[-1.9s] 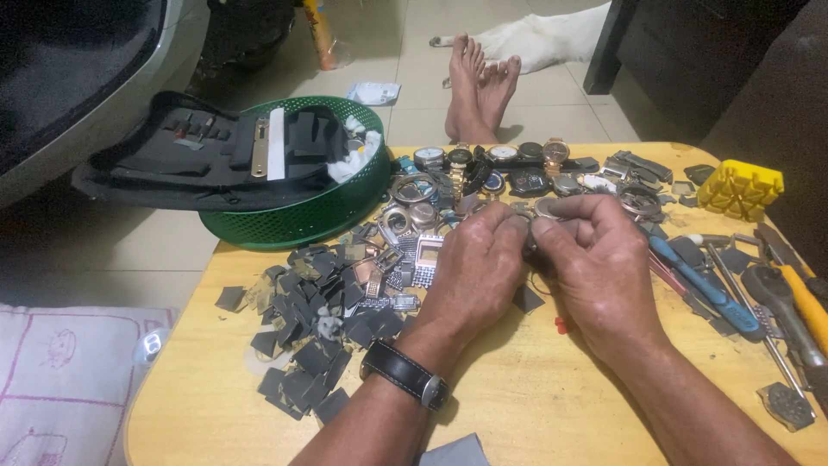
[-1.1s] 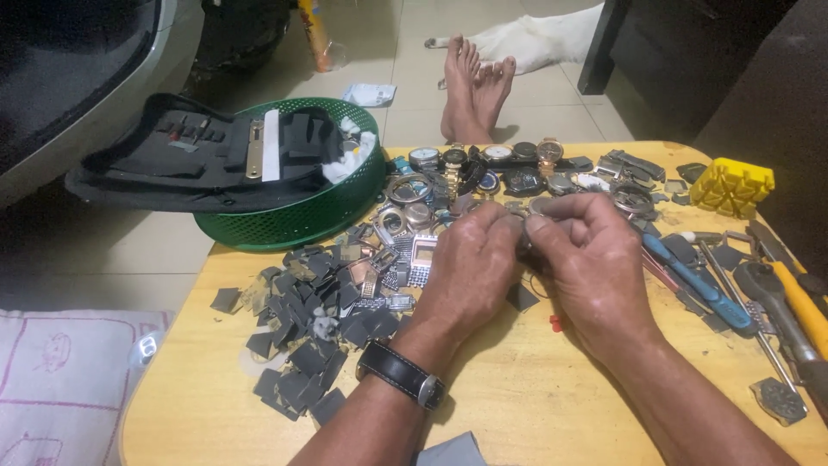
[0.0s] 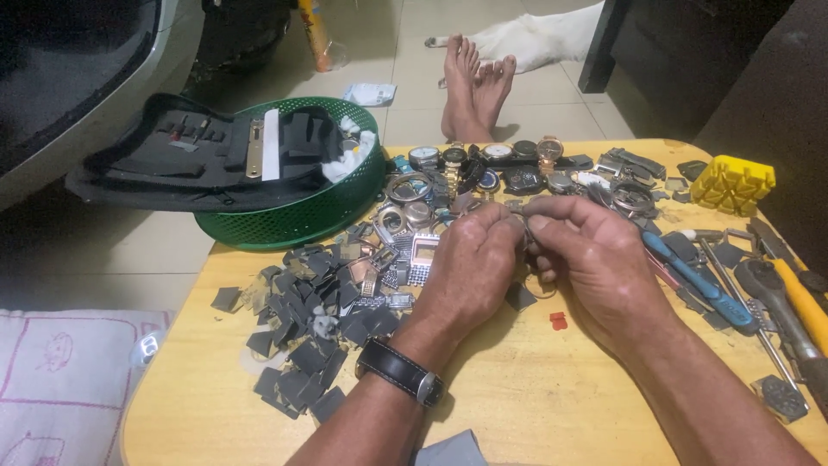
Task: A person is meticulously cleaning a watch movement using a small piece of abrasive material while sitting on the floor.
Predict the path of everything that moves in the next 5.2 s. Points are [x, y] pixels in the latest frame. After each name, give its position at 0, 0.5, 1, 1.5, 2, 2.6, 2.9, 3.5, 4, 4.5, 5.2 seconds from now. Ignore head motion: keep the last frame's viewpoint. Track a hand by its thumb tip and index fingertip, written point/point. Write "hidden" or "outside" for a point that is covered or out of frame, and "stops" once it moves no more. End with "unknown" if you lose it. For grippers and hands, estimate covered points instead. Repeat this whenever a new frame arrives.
small dark sandpaper piece: [529, 221] [530, 217] [531, 217] [545, 232] [536, 217] [523, 218] [530, 218] [539, 224] hidden hidden [540, 218]
left hand: [510, 222]/[521, 251] [511, 222]/[523, 251] [510, 224]/[521, 254] [508, 221]/[519, 248] [507, 221]/[519, 247] [506, 220]/[522, 241] [510, 218]/[526, 238] [518, 222]/[529, 247] [520, 220]/[534, 242] [525, 231]/[539, 244] [520, 224]/[530, 251]
right hand: [537, 226]/[529, 208] [537, 223]/[535, 199] [537, 220]/[543, 197] [551, 214]/[553, 202] [542, 228]/[551, 190] [531, 235]/[525, 212] [546, 223]/[531, 216] [553, 222]/[548, 210] [536, 229]/[532, 211] [529, 227]/[538, 221] [547, 228]/[541, 221]

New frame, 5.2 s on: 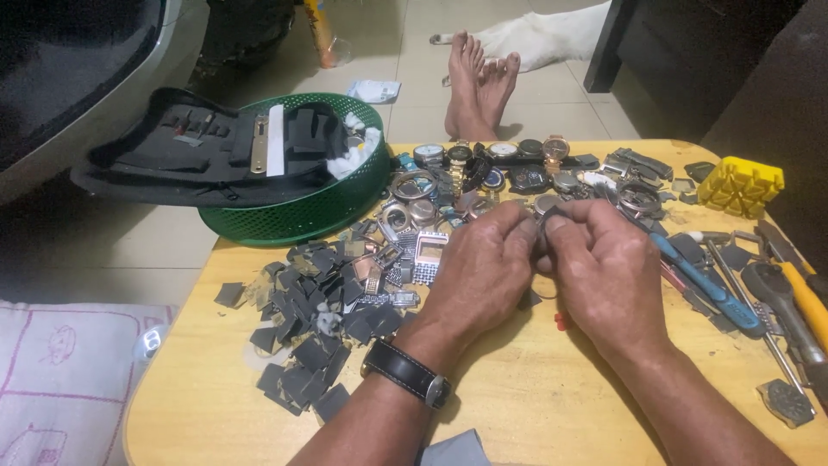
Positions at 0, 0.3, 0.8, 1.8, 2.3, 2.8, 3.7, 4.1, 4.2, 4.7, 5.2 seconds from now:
right hand: [554, 227]/[548, 220] [555, 225]/[545, 221] [555, 225]/[544, 218] [561, 219]/[549, 213] [556, 222]/[545, 218] [555, 223]/[544, 216] [563, 219]/[552, 213] [557, 223]/[543, 217] [556, 222]/[546, 218] [558, 210]/[556, 200] [541, 220]/[541, 204]

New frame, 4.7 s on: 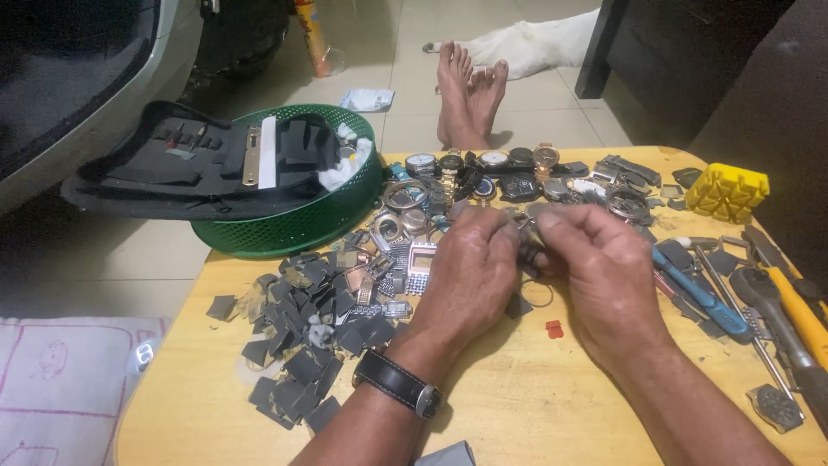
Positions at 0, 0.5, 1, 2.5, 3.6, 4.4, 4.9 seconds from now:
small metal watch case: [528, 236] [521, 237] [523, 236] [528, 237] [523, 221] stops
left hand: [501, 228]/[524, 247] [503, 230]/[523, 248] [501, 229]/[519, 247] [502, 235]/[520, 252] [505, 231]/[527, 250] [511, 228]/[520, 251] [513, 234]/[517, 265]
right hand: [545, 216]/[543, 206] [528, 226]/[528, 211] [544, 229]/[533, 208] [539, 238]/[553, 202] [533, 230]/[540, 214] [528, 238]/[526, 219] [529, 241]/[528, 223]

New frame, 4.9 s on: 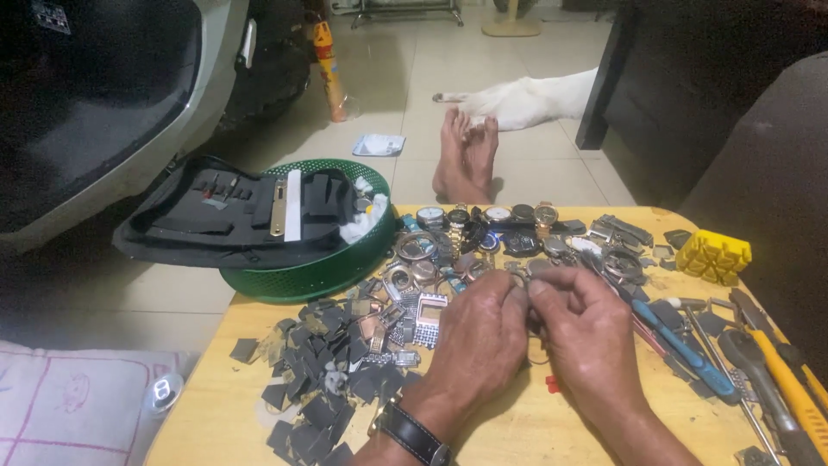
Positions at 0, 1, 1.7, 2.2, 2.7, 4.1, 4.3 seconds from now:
right hand: [532, 297]/[531, 279] [537, 288]/[536, 273] [535, 284]/[537, 271] [537, 285]/[537, 270] [543, 283]/[540, 268] [539, 284]/[539, 266] [545, 279]/[546, 265]

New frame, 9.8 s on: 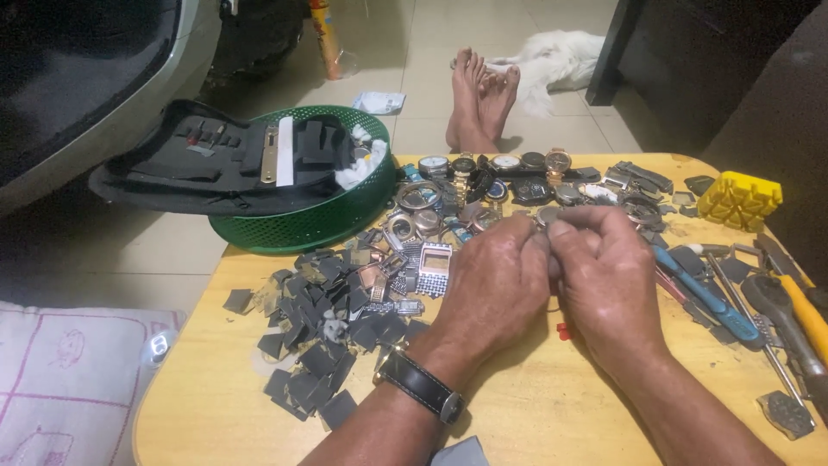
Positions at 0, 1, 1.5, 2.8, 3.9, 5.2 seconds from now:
right hand: [563, 231]/[565, 214] [562, 229]/[563, 213] [566, 228]/[567, 214] [556, 226]/[554, 215] [555, 233]/[549, 223] [548, 229]/[550, 215]

